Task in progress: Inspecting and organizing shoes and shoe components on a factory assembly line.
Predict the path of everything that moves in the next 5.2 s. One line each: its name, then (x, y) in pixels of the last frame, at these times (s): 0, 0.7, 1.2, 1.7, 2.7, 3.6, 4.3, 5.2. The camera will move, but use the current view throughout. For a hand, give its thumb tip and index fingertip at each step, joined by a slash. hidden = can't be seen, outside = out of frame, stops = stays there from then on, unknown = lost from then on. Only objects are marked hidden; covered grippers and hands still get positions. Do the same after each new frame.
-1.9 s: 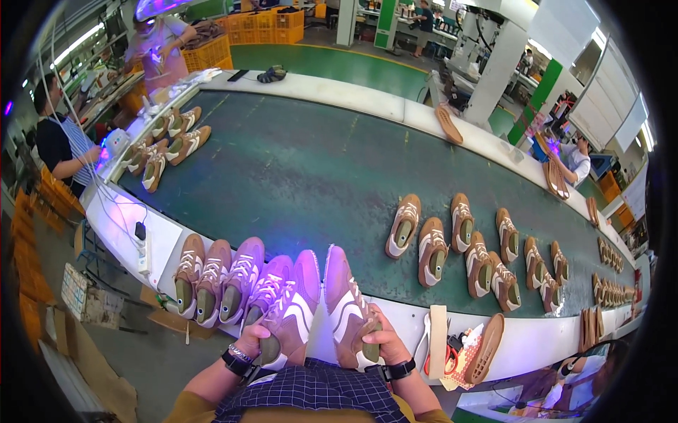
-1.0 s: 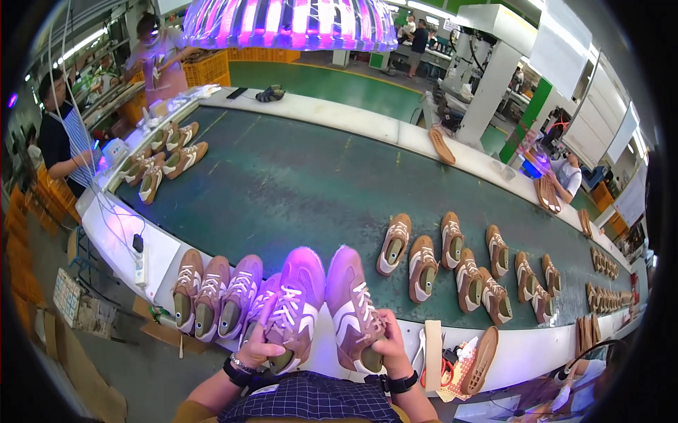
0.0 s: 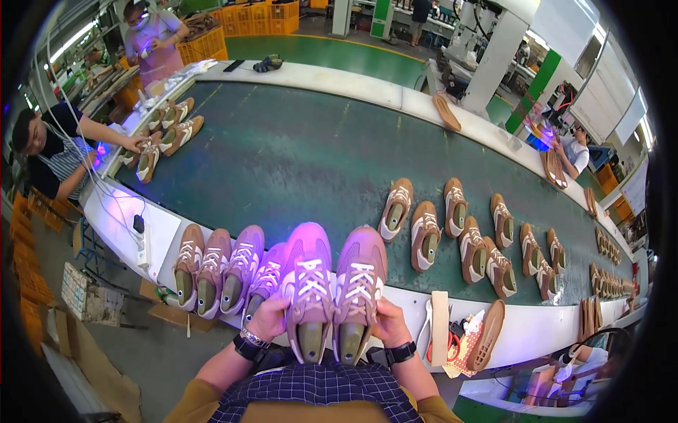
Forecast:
brown sneaker with white stripes: (308, 292) (280, 271) (282, 270) (284, 269) (286, 273) (294, 197) stops
brown sneaker with white stripes: (359, 294) (388, 282) (387, 280) (390, 283) (398, 286) (377, 302) (361, 146) (353, 133)
brown sneaker with white stripes: (265, 281) (265, 281) (265, 281) (265, 281) (265, 281) (265, 281) (305, 282) (290, 287)
brown sneaker with white stripes: (396, 209) (396, 209) (396, 209) (396, 209) (396, 209) (396, 209) (396, 209) (385, 223)
left hand: (289, 297)/(307, 281) (273, 272)/(275, 258) (275, 272)/(277, 260) (277, 271)/(280, 260) (282, 276)/(283, 262) (272, 211)/(276, 213) (281, 287)/(281, 278) (280, 319)/(255, 297)
right hand: (378, 301)/(356, 286) (397, 284)/(392, 272) (395, 285)/(388, 273) (396, 288)/(390, 277) (399, 290)/(394, 278) (395, 306)/(372, 302) (362, 170)/(354, 173) (388, 232)/(386, 231)

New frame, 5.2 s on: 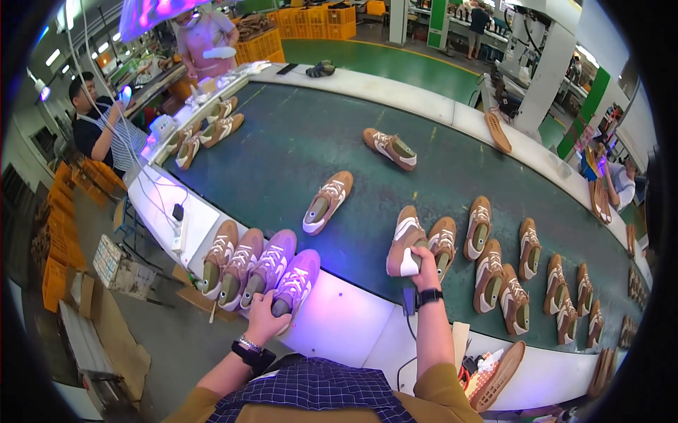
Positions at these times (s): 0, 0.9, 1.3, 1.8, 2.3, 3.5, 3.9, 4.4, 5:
brown sneaker with white stripes: (293, 288) (310, 314) (310, 311) (312, 300) (321, 311) (325, 306) (328, 308) (292, 374) (314, 398)
brown sneaker with white stripes: (406, 241) (368, 320) (369, 320) (379, 310) (369, 323) stops
left hand: (289, 318)/(271, 293) (279, 344)/(297, 308) (274, 344)/(293, 302) (280, 339)/(292, 287) (297, 317)/(322, 303) (301, 316)/(322, 297) (302, 332)/(327, 296) (283, 344)/(309, 366) (306, 387)/(332, 402)
right hand: (413, 251)/(411, 249) (388, 350)/(372, 320) (393, 358)/(378, 314) (407, 350)/(397, 301) (398, 340)/(383, 300) (381, 334)/(385, 320) (373, 343)/(362, 334) (364, 372)/(353, 362) (448, 366)/(468, 365)

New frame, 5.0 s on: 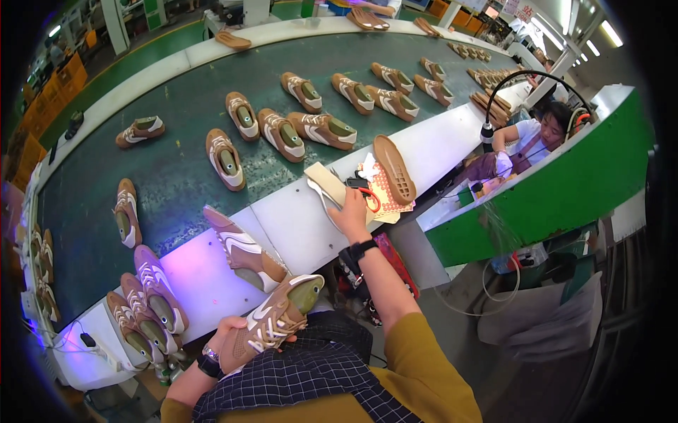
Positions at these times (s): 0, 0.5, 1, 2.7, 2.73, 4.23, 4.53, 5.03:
brown sneaker with white stripes: (269, 324) (329, 294) (354, 277) (349, 281) (349, 281) (347, 272) stops
flat beige strip: (331, 185) (346, 178) (425, 243) (370, 249) (371, 249) (376, 250) (377, 245) (379, 245)
left hand: (248, 321)/(287, 313) (314, 288)/(338, 294) (346, 269)/(360, 276) (348, 269)/(348, 270) (348, 269)/(347, 270) (343, 268)/(339, 266) (343, 266)/(339, 263) (342, 262)/(342, 263)
right hand: (333, 208)/(346, 192) (347, 202)/(357, 184) (416, 263)/(405, 258) (358, 261)/(364, 262) (359, 261)/(364, 262) (356, 263)/(368, 266) (359, 258)/(366, 259) (358, 257)/(363, 262)

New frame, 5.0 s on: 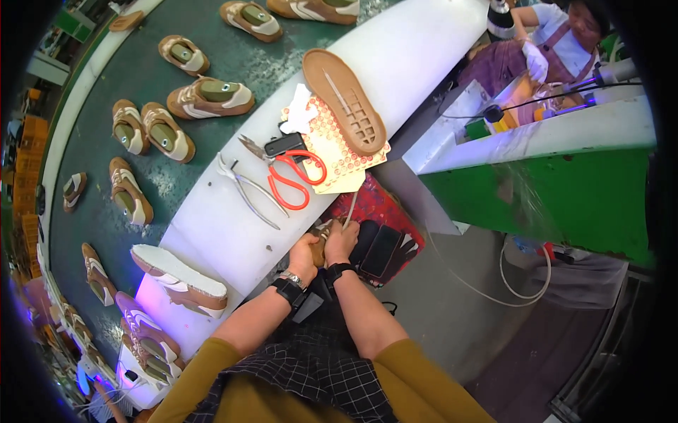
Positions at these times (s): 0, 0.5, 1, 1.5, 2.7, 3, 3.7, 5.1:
brown sneaker with white stripes: (320, 243) (320, 244) (317, 245) (322, 239) (192, 325) (175, 337) (247, 339) (328, 268)
flat beige strip: (351, 211) (348, 211) (349, 209) (351, 202) (268, 326) (247, 331) (302, 364) hidden
left hand: (313, 235)/(316, 233) (314, 238)/(313, 234) (310, 236)/(315, 235) (317, 231)/(324, 228) (140, 306)/(157, 299) (141, 329)/(142, 307) (272, 379)/(210, 298) (333, 277)/(320, 251)
right hand: (333, 223)/(343, 224) (335, 219)/(343, 221) (333, 220)/(341, 223) (336, 212)/(340, 216) (274, 317)/(260, 313) (252, 328)/(243, 320) (298, 358)/(289, 321) (332, 220)/(335, 213)

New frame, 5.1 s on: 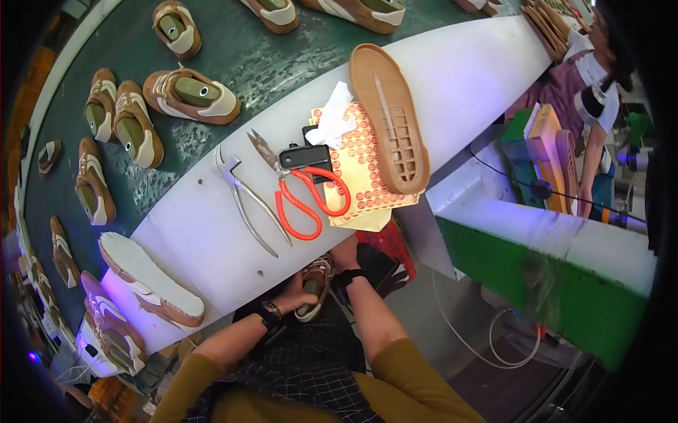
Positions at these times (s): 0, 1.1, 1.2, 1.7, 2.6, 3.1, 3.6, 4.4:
brown sneaker with white stripes: (315, 287) (312, 291) (311, 291) (312, 300) (242, 373) (150, 338) (102, 333) (105, 351)
flat beige strip: hidden hidden hidden hidden (373, 283) (269, 213) (242, 224) (242, 224)
left hand: (319, 299)/(308, 264) (316, 302)/(310, 269) (314, 302)/(307, 269) (313, 307)/(313, 290) (229, 394)/(238, 351) (173, 369)/(144, 326) (148, 366)/(105, 344) (86, 353)/(81, 331)
right hand: (327, 232)/(331, 225) (325, 231)/(332, 222) (323, 233)/(329, 225) (343, 230)/(337, 224) (363, 300)/(360, 298) (290, 240)/(304, 215) (151, 270)/(144, 241) (110, 366)/(90, 320)

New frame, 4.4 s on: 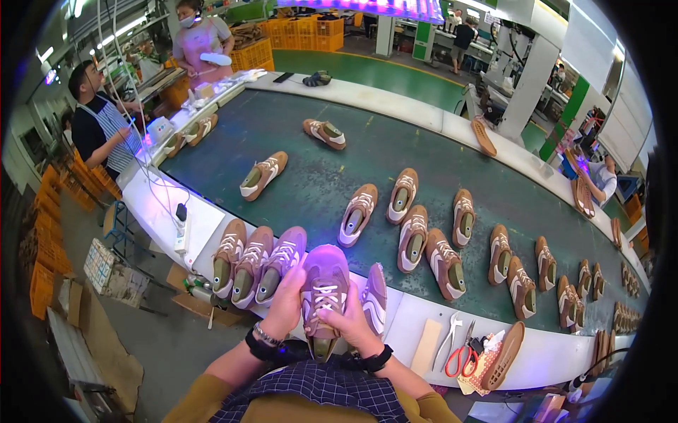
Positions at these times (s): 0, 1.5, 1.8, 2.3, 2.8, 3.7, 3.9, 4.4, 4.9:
brown sneaker with white stripes: (324, 299) (314, 259) (319, 255) (320, 274) (309, 282) (310, 287) stops
brown sneaker with white stripes: (374, 299) (374, 299) (374, 299) (374, 299) (361, 305) (363, 307) (370, 306) (352, 295) hidden
left hand: (301, 274)/(311, 263) (311, 248)/(317, 248) (308, 249)/(314, 250) (310, 285)/(316, 284) (295, 278)/(312, 279) (297, 281)/(310, 282) (297, 280)/(311, 282) (286, 275)/(304, 280) (288, 280)/(306, 284)
right hand: (320, 310)/(337, 277) (325, 243)/(320, 240) (328, 246)/(321, 240) (335, 277)/(329, 264) (369, 302)/(389, 294) (364, 304)/(368, 300) (377, 303)/(373, 299) (375, 292)/(355, 284) unknown

